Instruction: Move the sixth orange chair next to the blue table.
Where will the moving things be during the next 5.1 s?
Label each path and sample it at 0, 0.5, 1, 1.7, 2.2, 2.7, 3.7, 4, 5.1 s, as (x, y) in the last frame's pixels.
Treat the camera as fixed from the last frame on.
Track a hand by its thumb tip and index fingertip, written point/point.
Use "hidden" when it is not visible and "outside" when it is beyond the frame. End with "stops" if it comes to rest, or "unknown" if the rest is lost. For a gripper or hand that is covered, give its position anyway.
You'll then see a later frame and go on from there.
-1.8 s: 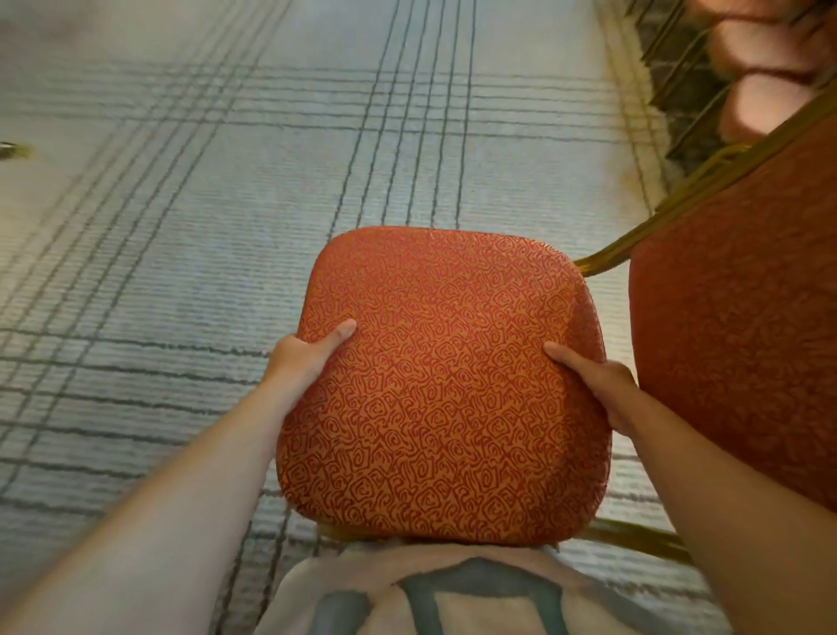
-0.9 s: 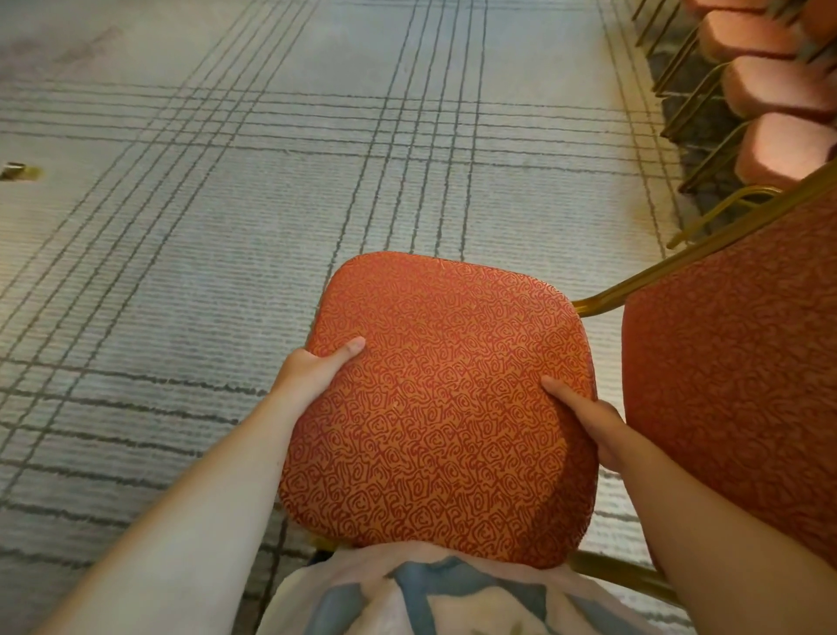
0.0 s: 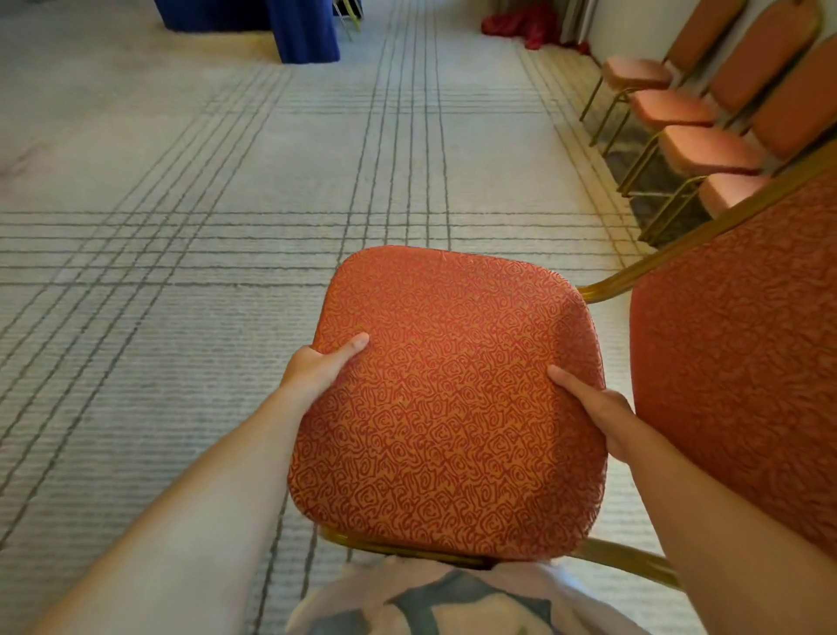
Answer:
orange chair with gold frame: (484, 403) (464, 262) (429, 129) (419, 64) (389, 30) (392, 5) outside outside outside
left hand: (366, 333)/(350, 360) (376, 212)/(365, 242) (366, 85)/(356, 112) (374, 29)/(367, 56) outside/(346, 19) outside outside outside outside
right hand: (548, 369)/(555, 390) (503, 226)/(513, 255) (461, 100)/(472, 132) (441, 40)/(450, 72) (409, 12)/(419, 37) outside/(417, 11) outside outside outside

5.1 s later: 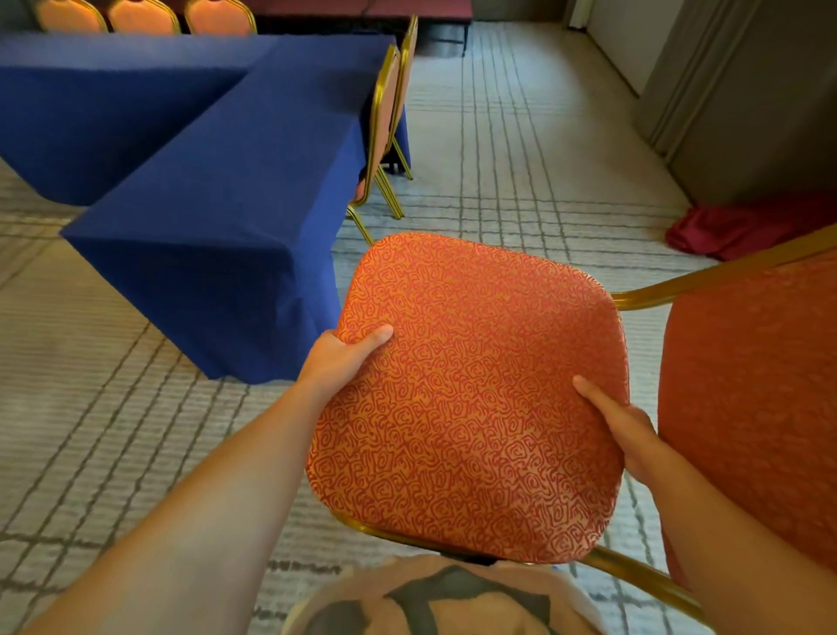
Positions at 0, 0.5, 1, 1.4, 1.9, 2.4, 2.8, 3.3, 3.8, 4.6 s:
orange chair with gold frame: (504, 399) (480, 285) (452, 240) (444, 244) (434, 275) (433, 277) (435, 266) (450, 263) stops
left hand: (390, 326)/(376, 345) (398, 195)/(381, 225) (379, 146)/(367, 177) (381, 171)/(373, 187) (383, 215)/(374, 228) (386, 219)/(379, 230) (393, 222)/(382, 221) (410, 172)/(398, 180) (433, 152)/(419, 163) (455, 153)/(436, 167)
right hand: (572, 379)/(576, 396) (524, 221)/(531, 242) (474, 174)/(482, 188) (459, 190)/(467, 195) (451, 231)/(458, 238) (451, 235)/(463, 246) (443, 223)/(457, 229) (443, 173)/(458, 170) (463, 154)/(472, 147) (480, 154)/(469, 150)

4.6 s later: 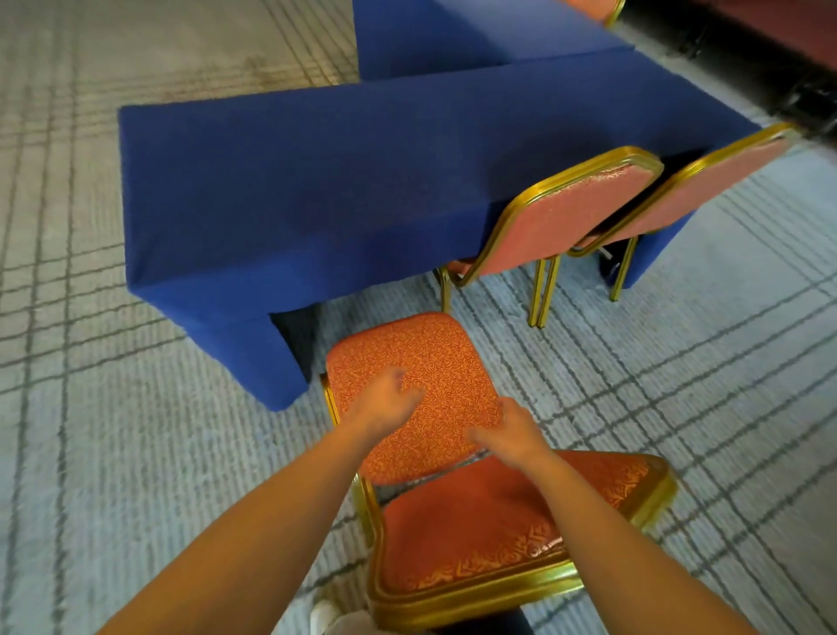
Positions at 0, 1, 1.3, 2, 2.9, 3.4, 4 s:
orange chair with gold frame: (442, 445) (437, 448) (433, 443) (414, 403) (391, 341) (381, 318) (378, 276)
left hand: (421, 389)/(401, 369) (428, 501)/(397, 504) (426, 486)/(389, 527) (393, 426)/(357, 478) (312, 268)/(288, 282) (314, 248)/(295, 273) (299, 243)/(292, 250)
right hand: (460, 431)/(494, 397) (532, 456)/(545, 451) (526, 443)/(545, 449) (493, 394)/(510, 411) (403, 242)/(415, 254) (394, 218)/(414, 230) (381, 245)/(402, 228)

